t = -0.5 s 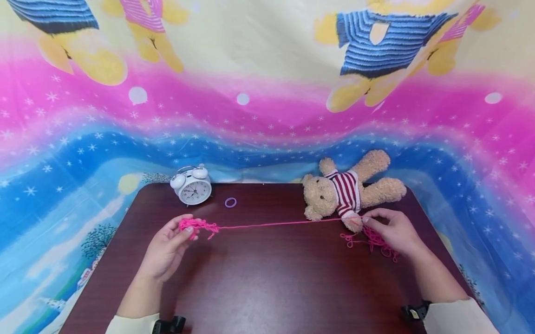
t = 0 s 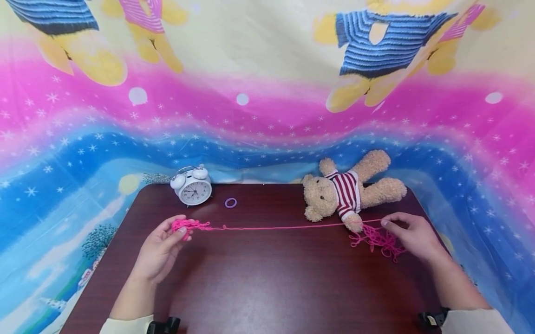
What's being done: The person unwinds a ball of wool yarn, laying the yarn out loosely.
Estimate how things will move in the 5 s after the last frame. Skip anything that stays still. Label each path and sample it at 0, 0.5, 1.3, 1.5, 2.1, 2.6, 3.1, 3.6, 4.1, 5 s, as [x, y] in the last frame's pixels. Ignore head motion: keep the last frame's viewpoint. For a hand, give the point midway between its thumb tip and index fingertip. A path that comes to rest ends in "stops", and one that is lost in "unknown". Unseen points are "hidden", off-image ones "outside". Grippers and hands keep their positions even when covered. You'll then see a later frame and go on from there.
pink wool yarn: [187, 225] [176, 227] [156, 228] [150, 227] [143, 228] [155, 227] [172, 226] [185, 224] [193, 224] [202, 223]
left hand: [182, 222] [171, 224] [151, 225] [144, 225] [138, 227] [151, 225] [169, 222] [181, 221] [190, 221] [199, 220]
right hand: [378, 221] [391, 224] [405, 228] [406, 229] [404, 230] [390, 231] [378, 230] [377, 224] [358, 219] [317, 218]

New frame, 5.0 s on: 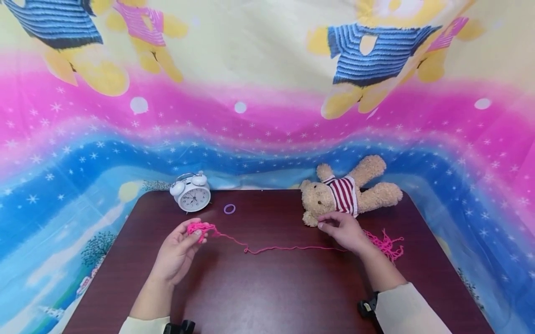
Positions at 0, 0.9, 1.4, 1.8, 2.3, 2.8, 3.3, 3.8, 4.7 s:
pink wool yarn: [201, 228] [212, 227] [222, 227] [229, 228] [235, 227] [231, 228] [224, 228] [218, 228] [210, 228]
left hand: [198, 225] [209, 222] [219, 224] [227, 225] [232, 224] [227, 225] [221, 225] [215, 225] [208, 225]
right hand: [314, 222] [281, 227] [264, 234] [253, 238] [248, 238] [255, 236] [266, 233] [278, 230] [300, 226]

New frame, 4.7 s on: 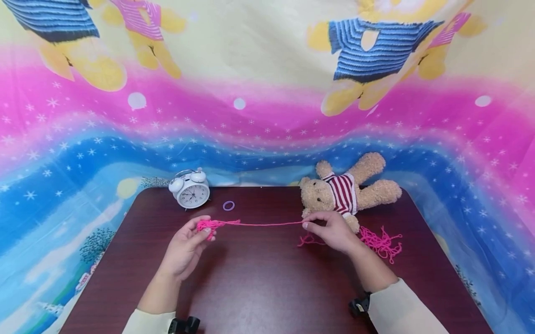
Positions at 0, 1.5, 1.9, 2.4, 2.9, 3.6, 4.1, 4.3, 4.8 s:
pink wool yarn: [209, 225] [194, 228] [188, 227] [178, 229] [169, 229] [156, 230] [161, 228] [164, 227] [173, 227]
left hand: [207, 222] [192, 223] [186, 223] [179, 225] [169, 225] [156, 226] [161, 224] [164, 224] [173, 223]
right hand: [299, 223] [346, 222] [357, 222] [371, 223] [386, 225] [397, 228] [398, 230] [394, 230] [380, 229]

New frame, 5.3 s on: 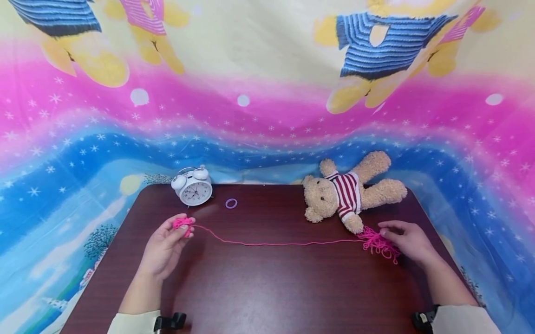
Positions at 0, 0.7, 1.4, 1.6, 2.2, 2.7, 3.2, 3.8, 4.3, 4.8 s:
pink wool yarn: [184, 224] [187, 222] [195, 223] [196, 223] [203, 223] [208, 223] [214, 224] [227, 225] [238, 226] [237, 226]
left hand: [184, 219] [187, 219] [195, 219] [196, 219] [203, 219] [208, 220] [214, 221] [228, 222] [238, 223] [237, 224]
right hand: [375, 228] [365, 224] [335, 219] [326, 219] [303, 222] [289, 222] [273, 226] [254, 230] [244, 233] [249, 231]

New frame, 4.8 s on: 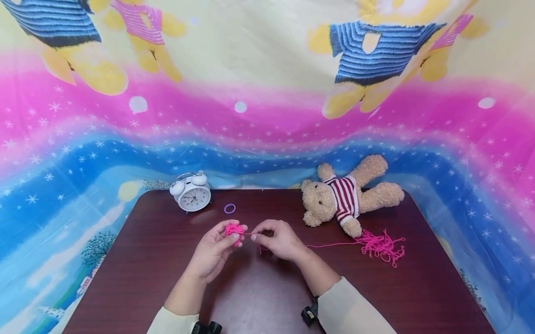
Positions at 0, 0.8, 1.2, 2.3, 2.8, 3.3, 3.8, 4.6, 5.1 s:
pink wool yarn: [236, 231] [226, 231] [224, 232] [214, 234] [209, 235] [203, 235] [199, 236] [194, 237] [192, 237]
left hand: [235, 228] [226, 229] [224, 229] [214, 230] [209, 231] [204, 231] [200, 232] [194, 233] [191, 232]
right hand: [248, 235] [269, 227] [280, 223] [309, 217] [323, 215] [344, 216] [365, 219] [393, 222] [404, 226]

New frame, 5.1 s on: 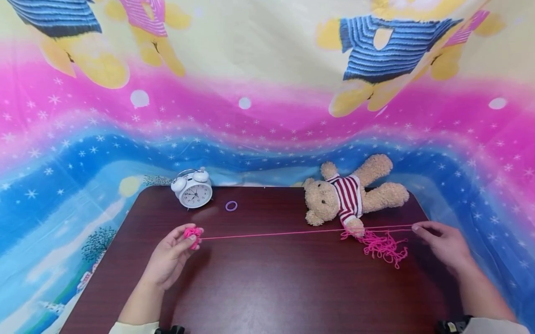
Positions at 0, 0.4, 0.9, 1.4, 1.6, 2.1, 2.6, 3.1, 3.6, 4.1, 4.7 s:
left hand: [193, 230] [192, 231] [189, 232] [184, 231] [181, 230] [177, 229] [178, 230] [184, 232] [186, 230] [187, 228] [193, 225]
right hand: [408, 227] [413, 227] [416, 226] [418, 227] [417, 228] [409, 233] [402, 236] [393, 241] [385, 242] [382, 241] [374, 231]

